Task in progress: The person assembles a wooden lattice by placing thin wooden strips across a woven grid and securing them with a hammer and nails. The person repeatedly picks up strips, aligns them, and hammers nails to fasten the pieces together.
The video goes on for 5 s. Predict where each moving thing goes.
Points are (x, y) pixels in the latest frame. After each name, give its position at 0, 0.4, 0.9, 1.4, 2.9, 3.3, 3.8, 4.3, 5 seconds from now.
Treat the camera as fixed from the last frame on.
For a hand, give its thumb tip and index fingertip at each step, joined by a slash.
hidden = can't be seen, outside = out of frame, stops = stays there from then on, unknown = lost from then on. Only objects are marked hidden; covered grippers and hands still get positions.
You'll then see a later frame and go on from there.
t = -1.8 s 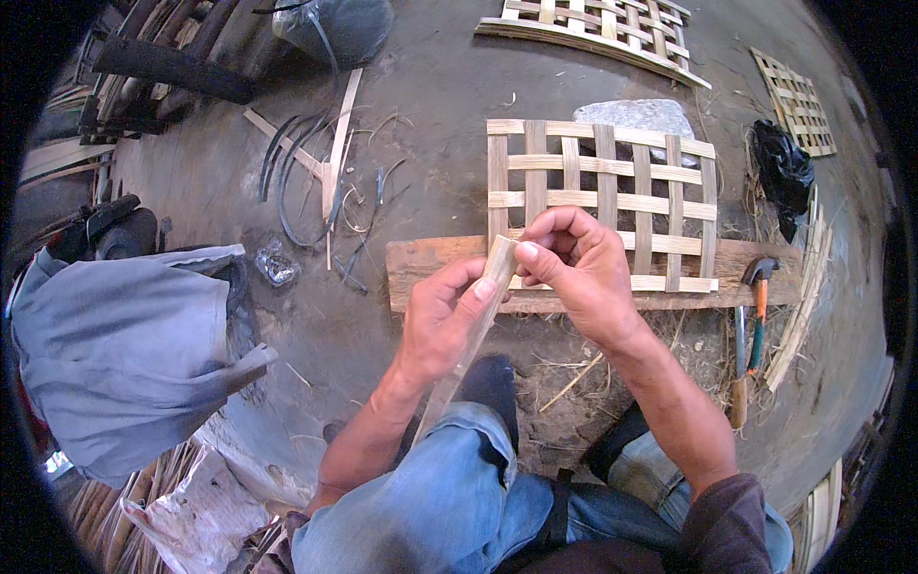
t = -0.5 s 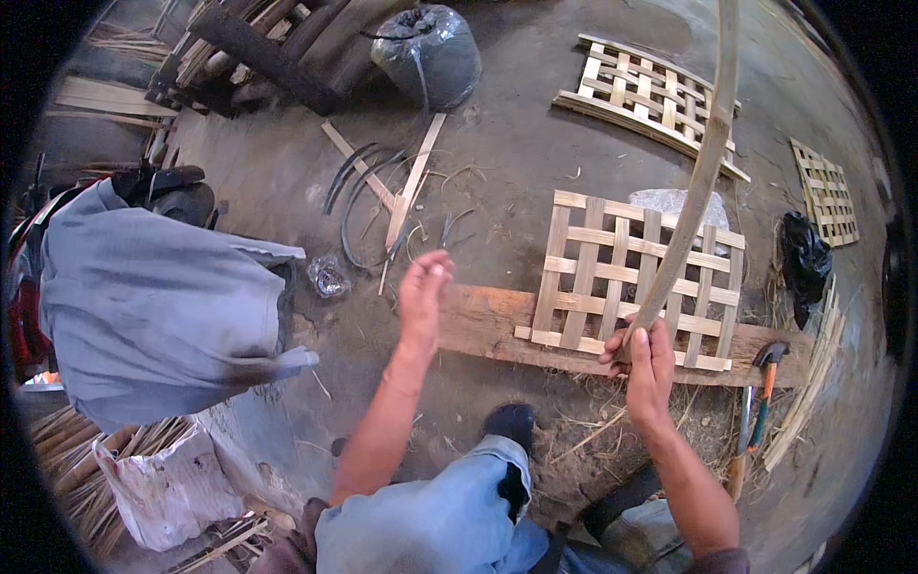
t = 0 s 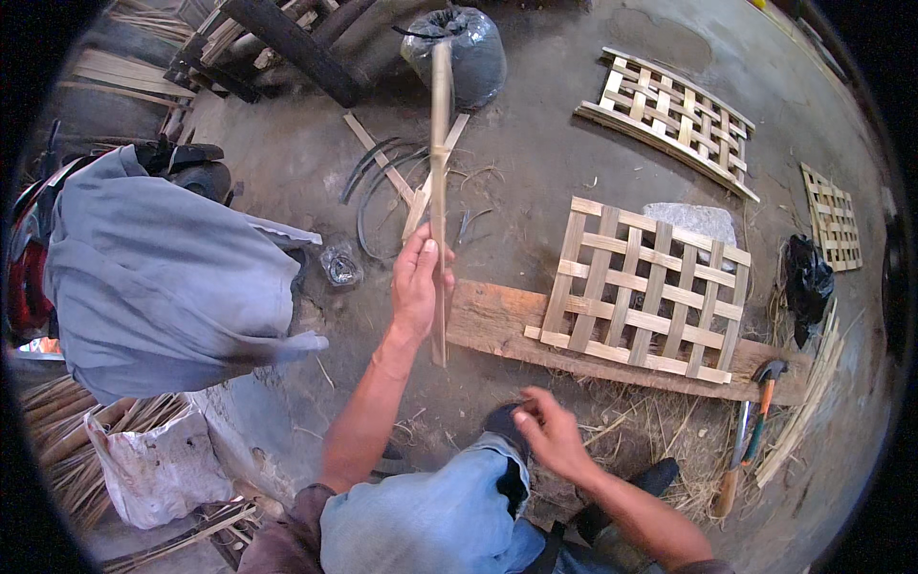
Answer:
short bamboo strip: (439, 201) (558, 316) (588, 344) (474, 240) (414, 186) stops
long bamboo strip: hidden hidden hidden hidden (844, 437) hidden (599, 412) (624, 374) (632, 360)
left hand: (431, 244)/(443, 228) (515, 334)/(523, 311) (575, 366)/(567, 356) (483, 262)/(473, 260) (397, 219)/(394, 203) (400, 235)/(397, 220) (496, 322)/(513, 323) (510, 348)/(516, 335) (513, 336)/(514, 317)
right hand: (518, 418)/(525, 393) (620, 329)/(625, 286) (628, 294)/(618, 292) (579, 341)/(572, 284) (825, 493)/(822, 493) unknown

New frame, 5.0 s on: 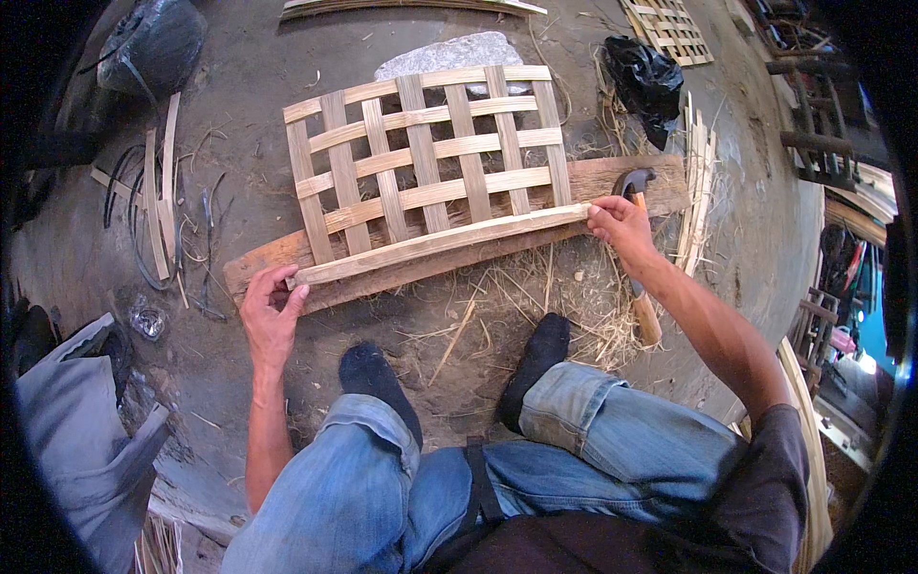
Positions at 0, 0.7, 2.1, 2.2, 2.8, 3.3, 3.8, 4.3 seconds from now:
left hand: (302, 288)/(292, 269) (302, 285)/(294, 267) (308, 283)/(298, 264) (299, 285)/(288, 268) (304, 281)/(296, 263) (326, 287)/(322, 268) (332, 282)/(330, 265) (337, 279)/(333, 264)
right hand: (590, 208)/(590, 206) (588, 208)/(588, 206) (625, 221)/(629, 211) (625, 301)/(628, 289) (377, 324)/(367, 314) (374, 292)/(364, 281) (367, 287)/(358, 274) (424, 366)/(416, 359)

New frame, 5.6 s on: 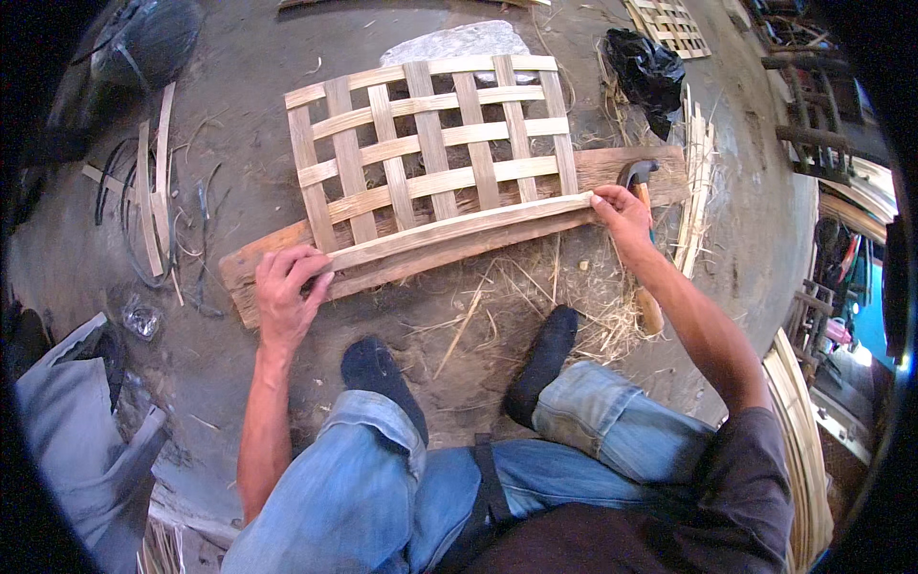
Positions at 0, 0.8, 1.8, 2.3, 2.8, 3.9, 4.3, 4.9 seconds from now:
left hand: (323, 277)/(321, 262) (306, 283)/(297, 263) (266, 288)/(258, 271) (248, 282)/(244, 268) (197, 338)/(192, 326) (220, 304)/(215, 294) (224, 242)/(215, 210) (242, 237)/(222, 192)
right hand: (590, 198)/(591, 191) (600, 196)/(601, 190) outside (556, 479)/(598, 504) (547, 165)/(571, 200) (358, 451)/(405, 459) (354, 366)/(359, 345) (368, 325)/(371, 303)

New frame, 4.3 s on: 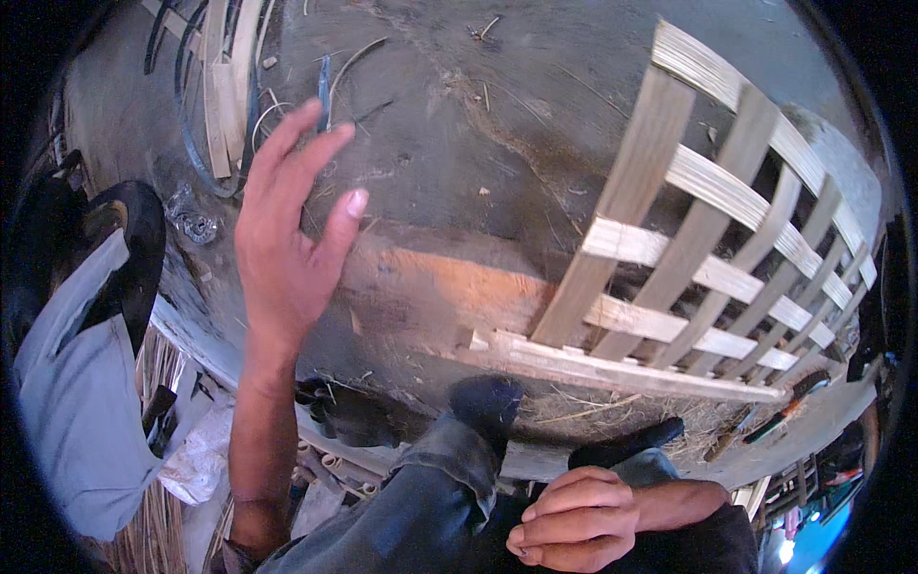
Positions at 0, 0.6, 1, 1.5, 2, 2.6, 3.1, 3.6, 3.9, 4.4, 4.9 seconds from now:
long bamboo strip: (645, 379) (645, 379) (645, 379) (645, 379) (645, 379) (645, 379) (645, 379) (645, 379) (645, 379) (678, 372) (654, 336)
left hand: (346, 191)/(340, 128) (381, 180)/(364, 85) (388, 168)/(356, 84) (309, 223)/(299, 185) (344, 132)/(361, 69) (305, 142)/(324, 92) (382, 246)/(371, 193) (433, 318)/(426, 269) (417, 309)/(407, 264) (404, 314)/(390, 265) (408, 305)/(412, 275)
right hand: (518, 555)/(540, 554) (556, 523)/(578, 515) (545, 524)/(535, 524) (488, 513)/(487, 511) (514, 489)/(516, 482) (523, 493)/(535, 482) (551, 473)/(554, 468) outside outside (766, 456)/(773, 455) (767, 385)/(770, 372)

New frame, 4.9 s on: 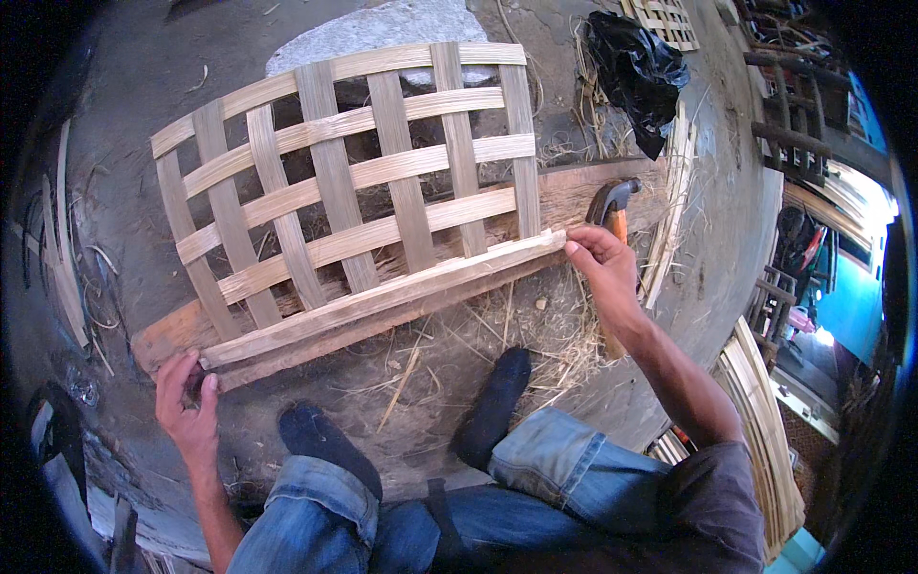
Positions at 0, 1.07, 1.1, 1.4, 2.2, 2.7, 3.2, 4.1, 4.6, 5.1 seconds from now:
long bamboo strip: (390, 296) (403, 277) (404, 272) (358, 293) (364, 287) (397, 268) (404, 260) stops
left hand: (205, 380)/(191, 356) (217, 371)/(200, 347) (217, 369)/(201, 346) (216, 368)/(196, 342) (216, 365)/(195, 341) (241, 353)/(223, 333) (240, 345)/(225, 330) (245, 346)/(225, 324) (245, 346)/(225, 325) (255, 342)/(228, 328)
right hand: (567, 246)/(565, 235) (582, 234)/(579, 228) (582, 232)/(579, 226) (531, 508)/(538, 509) (327, 537)/(309, 533) (258, 336)/(253, 325) (261, 331)/(254, 321) (263, 334)/(253, 330) (262, 334)/(252, 331) (279, 332)/(254, 334)

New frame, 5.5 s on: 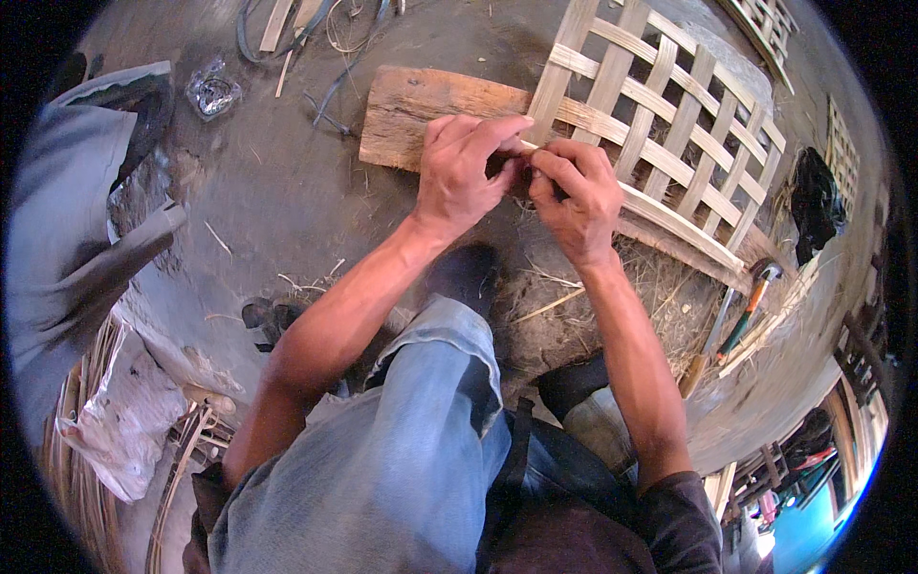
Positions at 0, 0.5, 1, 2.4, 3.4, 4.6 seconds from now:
claw hammer with orange and green handle: (750, 307) (750, 307) (757, 312) (743, 33) (568, 231) (568, 233)
left hand: (514, 161)/(528, 121) (504, 151)/(509, 118) (513, 153)/(517, 122) (517, 157)/(524, 126) (524, 160)/(534, 126) (492, 154)/(494, 134)
right hand: (541, 172)/(535, 155) (696, 337)/(706, 333) (741, 316)/(752, 309) outside (547, 224)/(555, 213) (560, 228)/(569, 216)

